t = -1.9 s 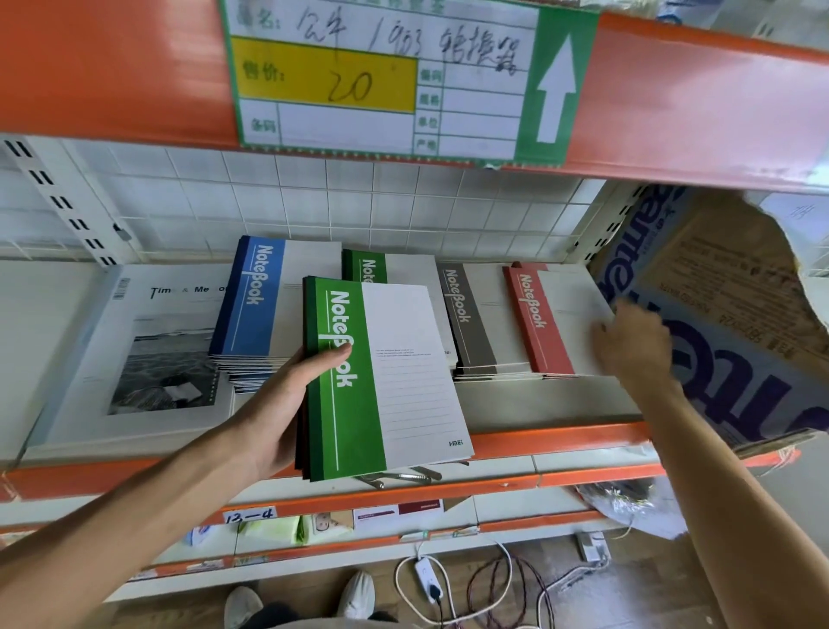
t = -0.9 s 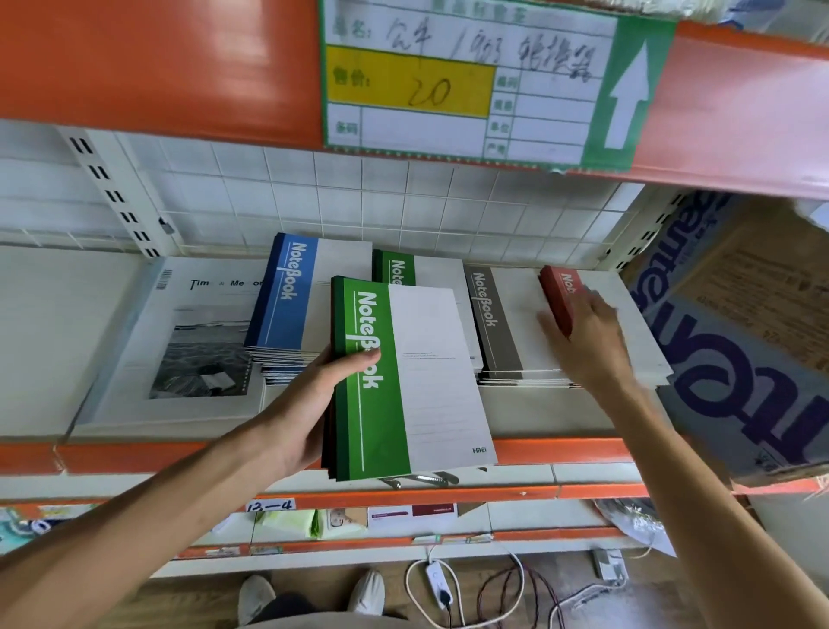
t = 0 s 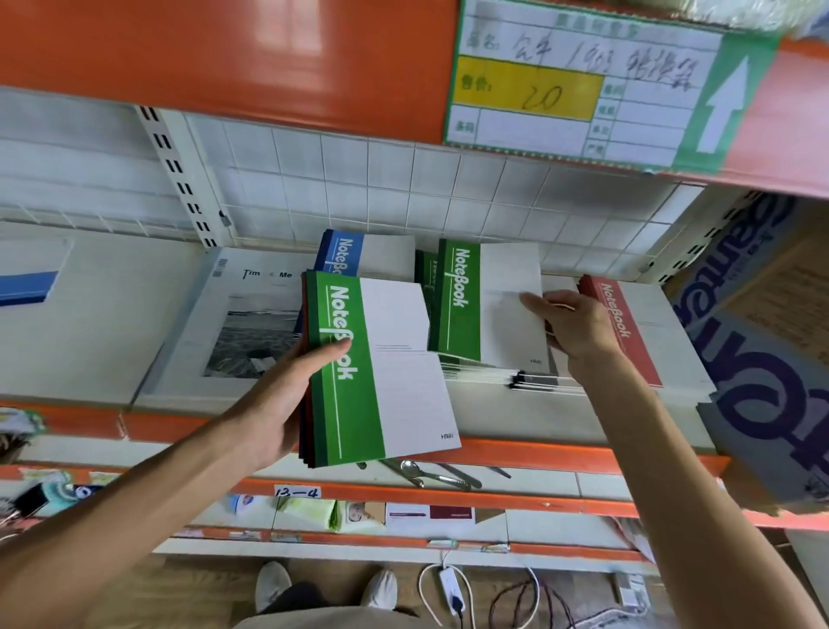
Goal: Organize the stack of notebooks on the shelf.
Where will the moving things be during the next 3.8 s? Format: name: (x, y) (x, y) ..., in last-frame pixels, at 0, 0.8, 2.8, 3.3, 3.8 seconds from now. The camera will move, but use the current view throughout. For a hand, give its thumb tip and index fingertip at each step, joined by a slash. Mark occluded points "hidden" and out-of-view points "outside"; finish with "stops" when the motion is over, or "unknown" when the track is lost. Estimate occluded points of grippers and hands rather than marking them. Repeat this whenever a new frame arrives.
stack of assorted notebooks: (376, 370) (326, 384) hidden hidden (350, 387)
green and white notebook: (490, 305) (467, 309) hidden hidden hidden
green and white notebook: (380, 370) (332, 384) (464, 311) (459, 308) (469, 291)
left hand: (356, 344)/(357, 334) (298, 355)/(300, 354) unknown
right hand: (520, 300)/(530, 303) (492, 296)/(507, 306) (466, 324)/(502, 300) (467, 382)/(488, 297) (447, 359)/(471, 298)

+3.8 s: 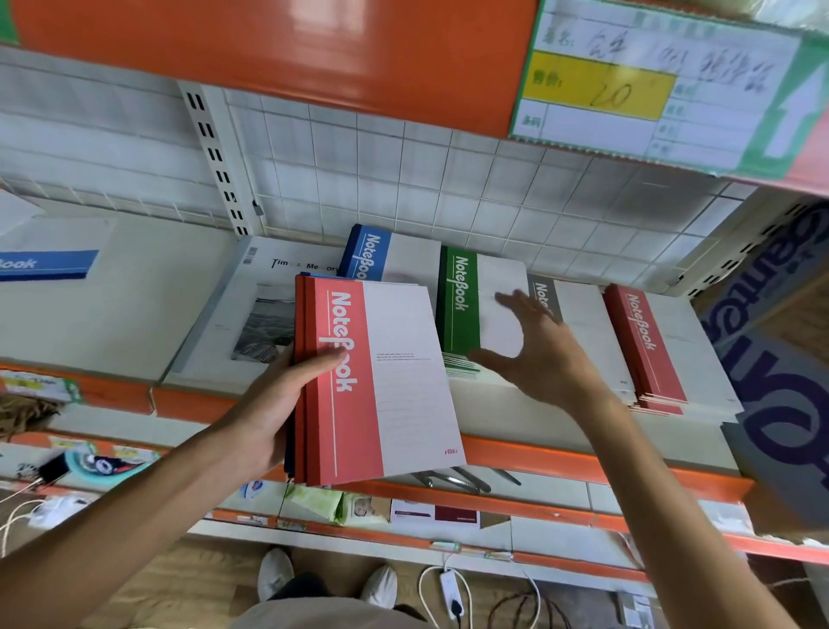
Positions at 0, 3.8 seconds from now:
stack of assorted notebooks: (376, 379) (452, 370)
red and white notebook: (381, 379) (667, 357)
left hand: (354, 350)/(347, 343) (424, 322)/(428, 328)
right hand: (469, 359)/(496, 300) (694, 353)/(707, 350)

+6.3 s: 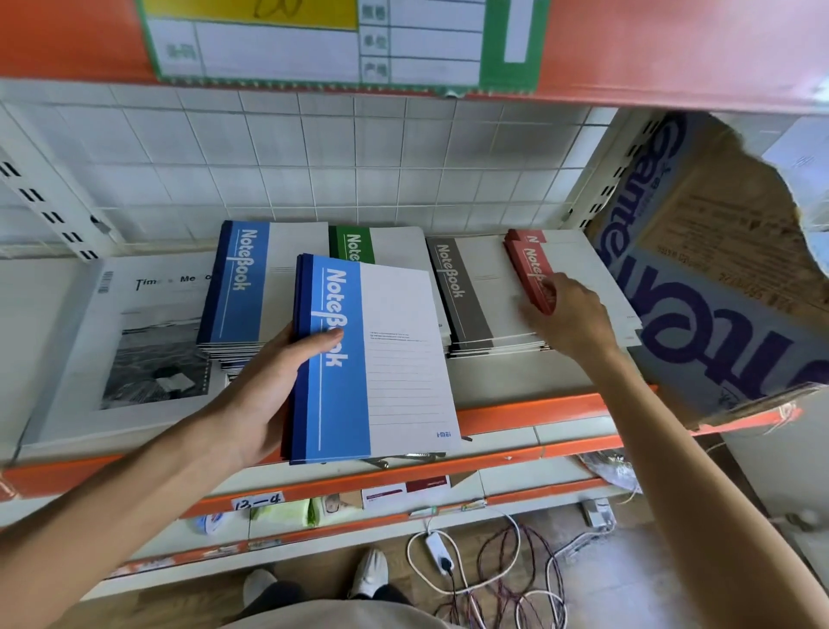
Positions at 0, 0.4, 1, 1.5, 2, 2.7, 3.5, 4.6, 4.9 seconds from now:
stack of assorted notebooks: (374, 358) (364, 368) (256, 377) (68, 377) (21, 394) (53, 396) (29, 383) (67, 392) (54, 399)
blue and white notebook: (376, 358) (367, 368) (252, 376) (262, 277) (267, 277) (206, 233) hidden hidden hidden
blue and white notebook: hidden hidden hidden (72, 377) (25, 393) (209, 345) (276, 277) hidden hidden
blue and white notebook: hidden hidden hidden hidden hidden (79, 397) (59, 380) (281, 268) (281, 268)
left hand: (345, 327)/(352, 319) (338, 339)/(343, 326) (209, 344)/(218, 342) outside/(18, 341) outside (23, 362)/(39, 347) outside (16, 373)/(18, 346) (8, 378)/(3, 356)
right hand: (519, 301)/(543, 291) (528, 296)/(551, 270) (314, 347)/(329, 348) (310, 261)/(318, 260) (306, 259)/(327, 252) (245, 331)/(251, 332) (308, 259)/(317, 267) (306, 246)/(318, 271) (305, 246)/(317, 259)

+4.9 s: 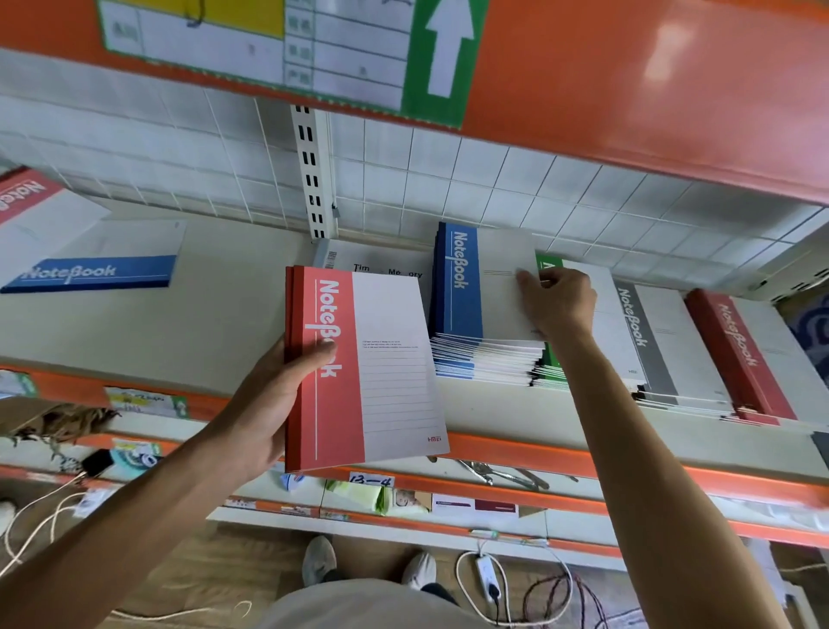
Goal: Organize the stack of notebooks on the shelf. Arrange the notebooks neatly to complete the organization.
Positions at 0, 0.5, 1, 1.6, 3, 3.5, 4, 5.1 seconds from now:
stack of assorted notebooks: (364, 366) (354, 363) (406, 372) (633, 340) (724, 384) (792, 364) (786, 355) hidden
red and white notebook: (368, 366) (358, 363) (418, 376) (684, 389) (726, 384) (792, 364) (786, 355) hidden
left hand: (340, 341)/(336, 321) (325, 337)/(325, 314) (388, 328)/(392, 320) (643, 314)/(617, 304) (700, 367)/(703, 349) (737, 362)/(733, 341) (703, 383)/(720, 347) outside
right hand: (525, 269)/(527, 282) (508, 281)/(531, 282) (474, 410)/(471, 418) (760, 457)/(748, 464) (747, 463)/(758, 399) (773, 428)/(782, 382) (760, 389)/(781, 356) (59, 419)/(134, 339)

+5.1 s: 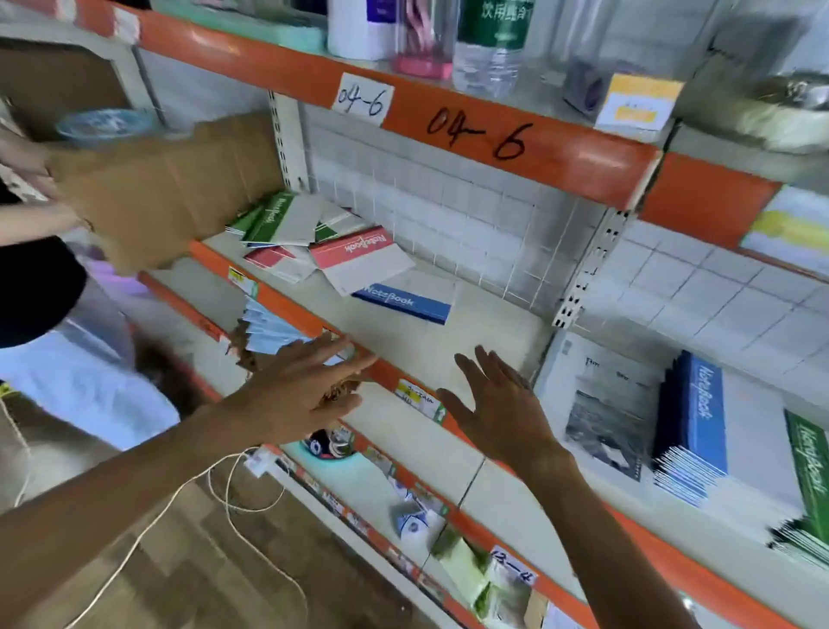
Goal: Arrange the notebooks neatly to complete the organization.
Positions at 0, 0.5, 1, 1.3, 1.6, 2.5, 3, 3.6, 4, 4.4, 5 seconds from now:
loose bunch of notebooks with green one on top: (288, 220) (288, 220) (288, 220) (289, 217) (292, 224) (315, 259) (325, 264) (325, 265) (326, 236) (362, 231) (351, 239)
left hand: (360, 389)/(369, 348) (297, 314)/(310, 288) (259, 243)/(253, 218) (263, 222)/(252, 209) (276, 228)/(268, 204) (277, 211)/(273, 215) (281, 228)/(293, 212) (298, 230)/(310, 235) (285, 213)/(295, 203) (309, 231)/(318, 217) (312, 228)/(326, 216)
right hand: (443, 388)/(460, 355) (366, 330)/(383, 305) (320, 276)/(336, 258) (297, 255)/(316, 241) (295, 222)/(313, 227) (292, 257)/(346, 251) (302, 271)/(335, 265) (303, 258)/(345, 261) (317, 241)/(338, 254) (349, 244)/(372, 247) (341, 238)/(383, 229)

